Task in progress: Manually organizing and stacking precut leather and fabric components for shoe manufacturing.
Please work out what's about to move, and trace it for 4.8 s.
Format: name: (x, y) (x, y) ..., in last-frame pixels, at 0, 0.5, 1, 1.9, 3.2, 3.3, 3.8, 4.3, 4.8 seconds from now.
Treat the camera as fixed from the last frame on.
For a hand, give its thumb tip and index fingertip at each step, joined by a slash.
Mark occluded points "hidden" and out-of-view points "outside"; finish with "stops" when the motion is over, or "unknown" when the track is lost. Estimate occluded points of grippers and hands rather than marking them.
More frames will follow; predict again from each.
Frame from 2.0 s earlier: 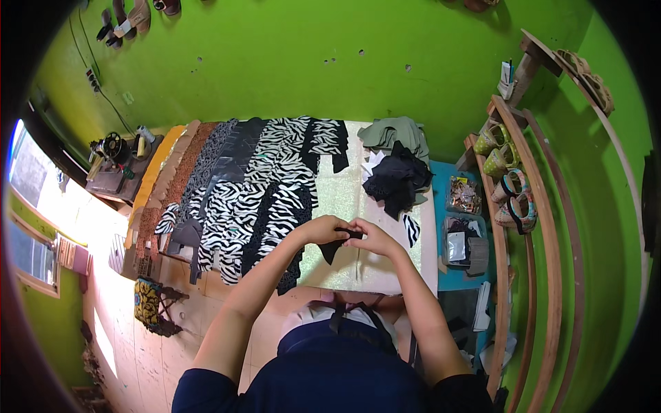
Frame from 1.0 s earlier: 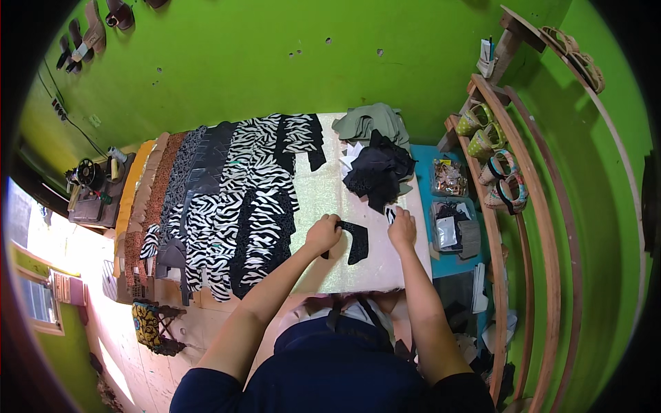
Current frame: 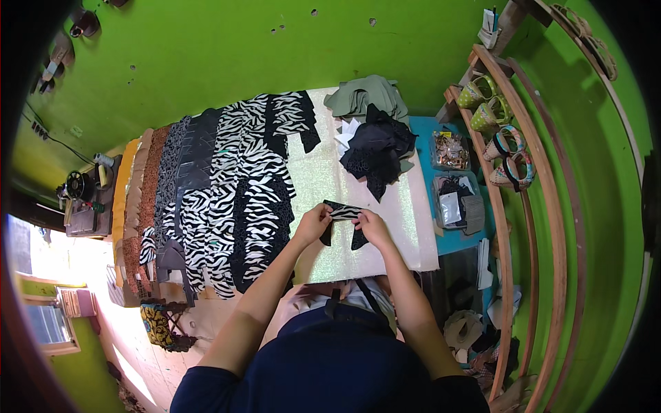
black U-shaped fabric piece: (342, 204) (343, 207) (346, 209) (299, 155) (310, 148) stops
zebra-print half-moon piece: (344, 213) (343, 211) (346, 212) (299, 155) (292, 137) stops
bunch of black fabric pieces: (372, 157) (372, 157) (372, 157) (372, 157) (364, 173) (366, 171) (400, 214) (399, 208) (395, 209)
left hand: (331, 218)/(330, 212) (328, 214)/(326, 208) (330, 212)/(337, 200) (284, 166)/(275, 160) (352, 179)/(350, 165) (355, 180)/(354, 163) (383, 222)/(384, 196) (387, 213)/(381, 211) (381, 214)/(377, 205)
right hand: (358, 215)/(357, 213) (355, 217)/(360, 219) (356, 220)/(363, 209) (315, 161)/(319, 145) (357, 171)/(361, 147) (371, 168)/(372, 152) (400, 204)/(406, 184) (387, 211)/(388, 192) (404, 185)/(398, 180)

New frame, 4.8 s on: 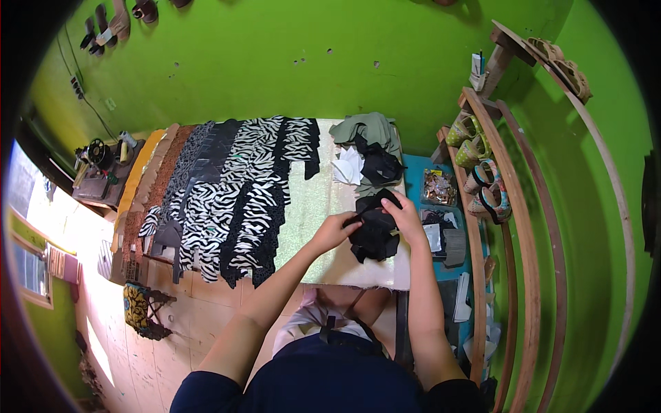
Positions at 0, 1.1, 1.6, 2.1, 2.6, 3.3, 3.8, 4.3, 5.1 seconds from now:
black U-shaped fabric piece: hidden (316, 216) (313, 222) (313, 222) (313, 220) (311, 221) (300, 169) (298, 168) (311, 176)
white half-moon piece: hidden (348, 173) (333, 181) (313, 209) (309, 213) (309, 217) (297, 167) stops
left hand: (360, 226)/(358, 220) (308, 204)/(309, 198) (333, 187)/(323, 182) (310, 214)/(310, 210) (298, 216)/(300, 210) (298, 219)/(300, 214) (286, 171)/(278, 162) (287, 173)/(278, 162) (357, 238)/(353, 233)
right hand: (382, 201)/(379, 198) (347, 182)/(354, 174) (333, 193)/(335, 185) (323, 216)/(323, 211) (319, 219)/(325, 217) (323, 221)/(327, 214) (309, 178)/(318, 164) (310, 182)/(313, 167) (362, 249)/(366, 235)

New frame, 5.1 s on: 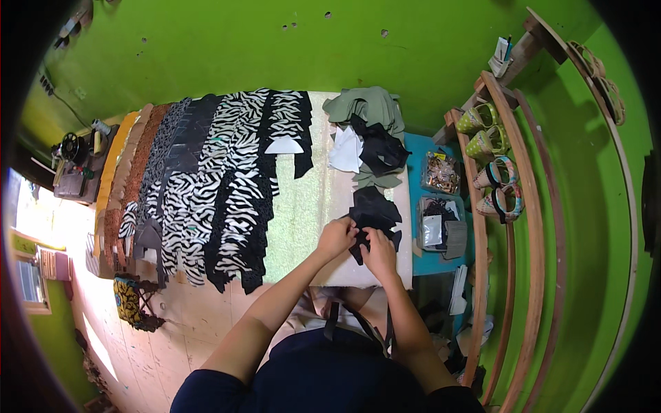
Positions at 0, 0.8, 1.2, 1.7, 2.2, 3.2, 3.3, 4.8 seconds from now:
bunch of black fabric pieces: (375, 219) (380, 226) (363, 208) (376, 222) stops
black U-shaped fabric piece: hidden hidden hidden (303, 194) (328, 202) (313, 203) (313, 203) (299, 188)
white half-moon piece: hidden hidden hidden hidden (345, 157) (308, 182) (304, 184) (294, 181)
left hand: (357, 232)/(352, 226) (372, 218)/(369, 212) (339, 203)/(332, 198) (283, 196)/(280, 196) (316, 187)/(315, 186) (301, 190)/(300, 190) (297, 192)/(295, 194) (285, 184)/(281, 183)
right hand: (362, 246)/(367, 230) (388, 218)/(392, 205) (382, 182)/(384, 176) (320, 204)/(325, 192) (347, 172)/(354, 165) (317, 191)/(323, 188) (314, 192)/(321, 190) (312, 190)/(318, 183)

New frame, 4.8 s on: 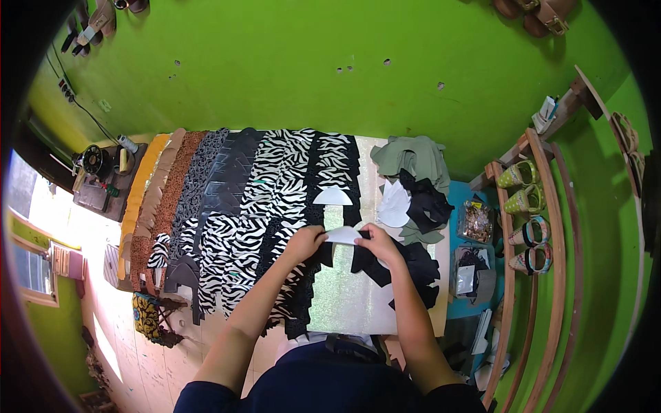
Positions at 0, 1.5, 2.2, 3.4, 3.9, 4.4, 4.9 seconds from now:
black U-shaped fabric piece: (345, 239) (354, 223) stops
white half-moon piece: (343, 235) (336, 206) stops
black U-shaped fabric piece: hidden (377, 262) (358, 251) (366, 258) (366, 258) (357, 259) (358, 258)
white half-moon piece: hidden hidden hidden (379, 233) (359, 248) (356, 256) (358, 256)
left hand: (331, 235)/(327, 233) (366, 266)/(361, 258) (349, 275)/(349, 254) (371, 231)/(376, 236) (348, 248)/(346, 249) (342, 261)/(337, 258) (341, 256)/(340, 250)
right hand: (357, 241)/(362, 233) (380, 262)/(380, 253) (363, 266)/(370, 247) (387, 242)/(383, 239) (364, 247)/(366, 241) (364, 256)/(367, 241) (365, 258)/(372, 249)

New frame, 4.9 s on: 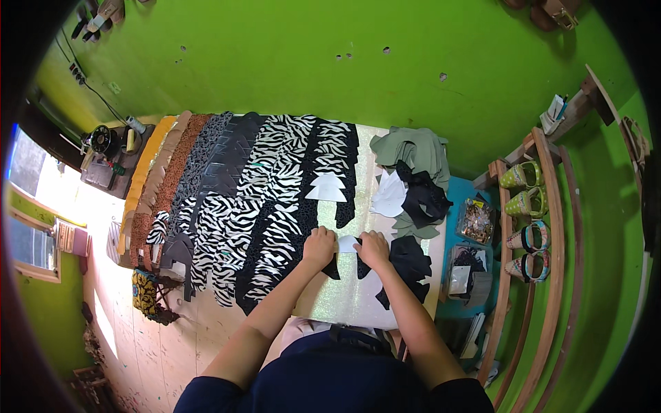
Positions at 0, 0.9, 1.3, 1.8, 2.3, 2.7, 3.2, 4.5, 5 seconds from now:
black U-shaped fabric piece: (347, 246) (330, 212) (330, 216) (344, 222) stops
white half-moon piece: (347, 244) (326, 206) stops
black U-shaped fabric piece: hidden hidden hidden hidden (390, 293) (397, 275) (376, 287) (348, 251) (349, 252)
left hand: (331, 244)/(331, 238) (311, 210)/(309, 198) (324, 236)/(319, 216) (331, 254)/(329, 242) (382, 291)/(372, 277) (378, 282)/(378, 276) (375, 277)/(373, 269) (335, 258)/(336, 240) (337, 274)/(341, 256)
right hand: (355, 247)/(363, 238) (341, 215)/(347, 200) (329, 233)/(336, 214) (336, 257)/(339, 256) (396, 276)/(403, 266) (410, 280)/(416, 270) (367, 301)/(375, 267) (357, 261)/(366, 245) (355, 272)/(364, 256)

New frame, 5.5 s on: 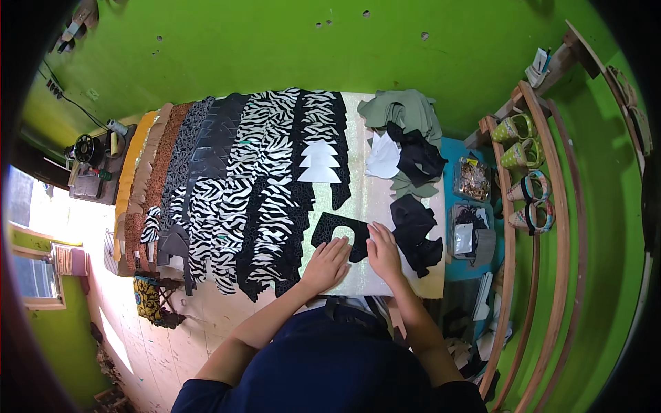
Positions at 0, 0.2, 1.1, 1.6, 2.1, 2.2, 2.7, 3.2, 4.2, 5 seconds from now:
white half-moon piece: hidden hidden hidden hidden hidden hidden (380, 168) (360, 198) (343, 226) (347, 228)
left hand: (347, 266)/(350, 247) (355, 272)/(354, 249) (356, 280)/(353, 259) (330, 268)/(322, 248) (329, 251)/(326, 242) (331, 239)/(328, 233) (358, 195)/(358, 193) (354, 190)/(358, 198) (332, 229)/(323, 225) (330, 228)/(329, 218)
right hand: (368, 242)/(369, 229) (368, 258)/(364, 240) (367, 247)/(358, 230) (333, 255)/(321, 238) (342, 222)/(333, 205) (357, 205)/(352, 191) (383, 178)/(382, 174) (372, 205)/(366, 200) (356, 232)/(363, 231) (357, 231)/(366, 226)

